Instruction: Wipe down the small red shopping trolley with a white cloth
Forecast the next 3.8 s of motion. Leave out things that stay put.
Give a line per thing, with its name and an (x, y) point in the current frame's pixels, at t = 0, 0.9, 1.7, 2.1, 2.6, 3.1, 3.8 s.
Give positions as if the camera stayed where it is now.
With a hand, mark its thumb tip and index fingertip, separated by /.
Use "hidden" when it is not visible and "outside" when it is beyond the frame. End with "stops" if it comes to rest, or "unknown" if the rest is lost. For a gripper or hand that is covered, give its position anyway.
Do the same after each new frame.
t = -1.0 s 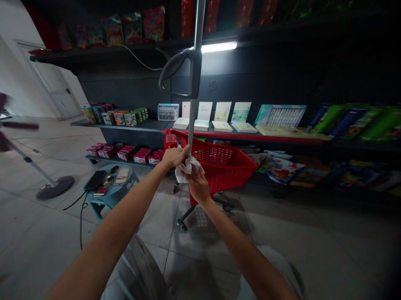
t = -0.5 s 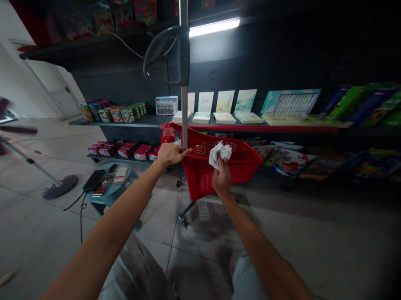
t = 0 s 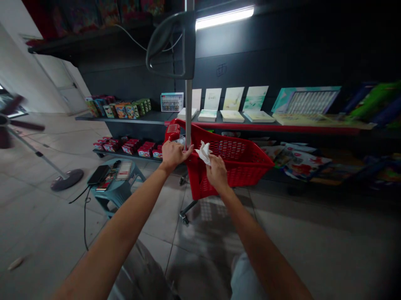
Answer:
small red shopping trolley: (224, 163) (215, 160) (215, 165) (216, 165) (217, 164) (216, 164) (214, 164)
white cloth: (204, 153) (232, 159) (260, 168) (255, 167) (212, 161) (188, 167) (187, 191)
left hand: (192, 146)/(183, 151) (181, 144)/(177, 146) (179, 146)/(176, 149) stops
right hand: (208, 162)/(205, 154) (237, 168)/(234, 160) (261, 178)/(260, 167) (254, 176)/(253, 164) (211, 171)/(209, 157) (187, 181)/(181, 170) (191, 198)/(183, 195)

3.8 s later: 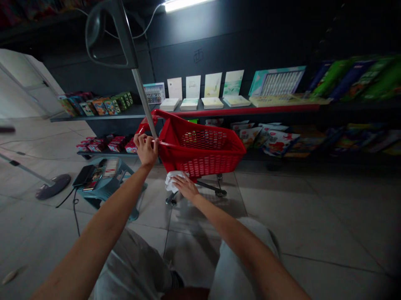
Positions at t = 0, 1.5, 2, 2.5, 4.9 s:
white cloth: (174, 180) hidden (191, 170) (241, 150) (177, 180)

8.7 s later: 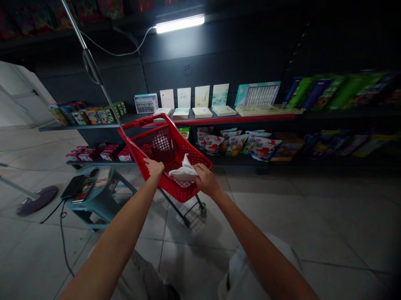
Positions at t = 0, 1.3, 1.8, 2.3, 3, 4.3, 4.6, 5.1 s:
small red shopping trolley: (168, 160) (172, 161) (174, 161) (173, 160) (176, 159) (184, 162) stops
white cloth: (184, 172) (236, 156) (219, 174) (203, 194) (210, 189) (188, 186) stops
left hand: (161, 164)/(144, 159) (159, 164)/(145, 160) (163, 163)/(148, 161) (162, 163)/(148, 160) (165, 163)/(150, 161) (166, 162)/(156, 155) (165, 164)/(160, 156) (165, 162)/(161, 156)
right hand: (196, 176)/(188, 170) (237, 158)/(233, 161) (212, 177)/(205, 183) (207, 193)/(202, 193) (212, 186)/(208, 184) (195, 196)/(192, 193) stops

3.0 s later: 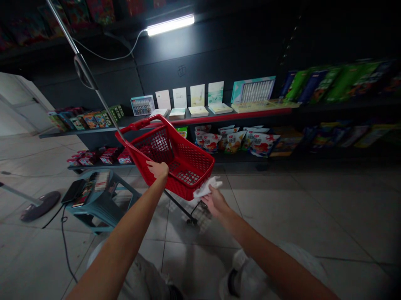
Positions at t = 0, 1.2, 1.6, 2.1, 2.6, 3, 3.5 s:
small red shopping trolley: (172, 160) (180, 162) (181, 163) (182, 163) (180, 163) (179, 163) (176, 163)
white cloth: (207, 187) (184, 186) (180, 188) (182, 188) (181, 189) (178, 189) (173, 190)
left hand: (161, 164)/(146, 162) (162, 163)/(153, 156) (162, 165)/(156, 157) (161, 163)/(157, 157) (159, 160)/(157, 154) (158, 161)/(157, 154) (154, 161)/(149, 155)
right hand: (208, 185)/(205, 183) (190, 195)/(188, 192) (189, 194)/(186, 194) (189, 194)/(187, 193) (189, 195)/(183, 193) (187, 197)/(185, 196) (183, 199)/(179, 196)

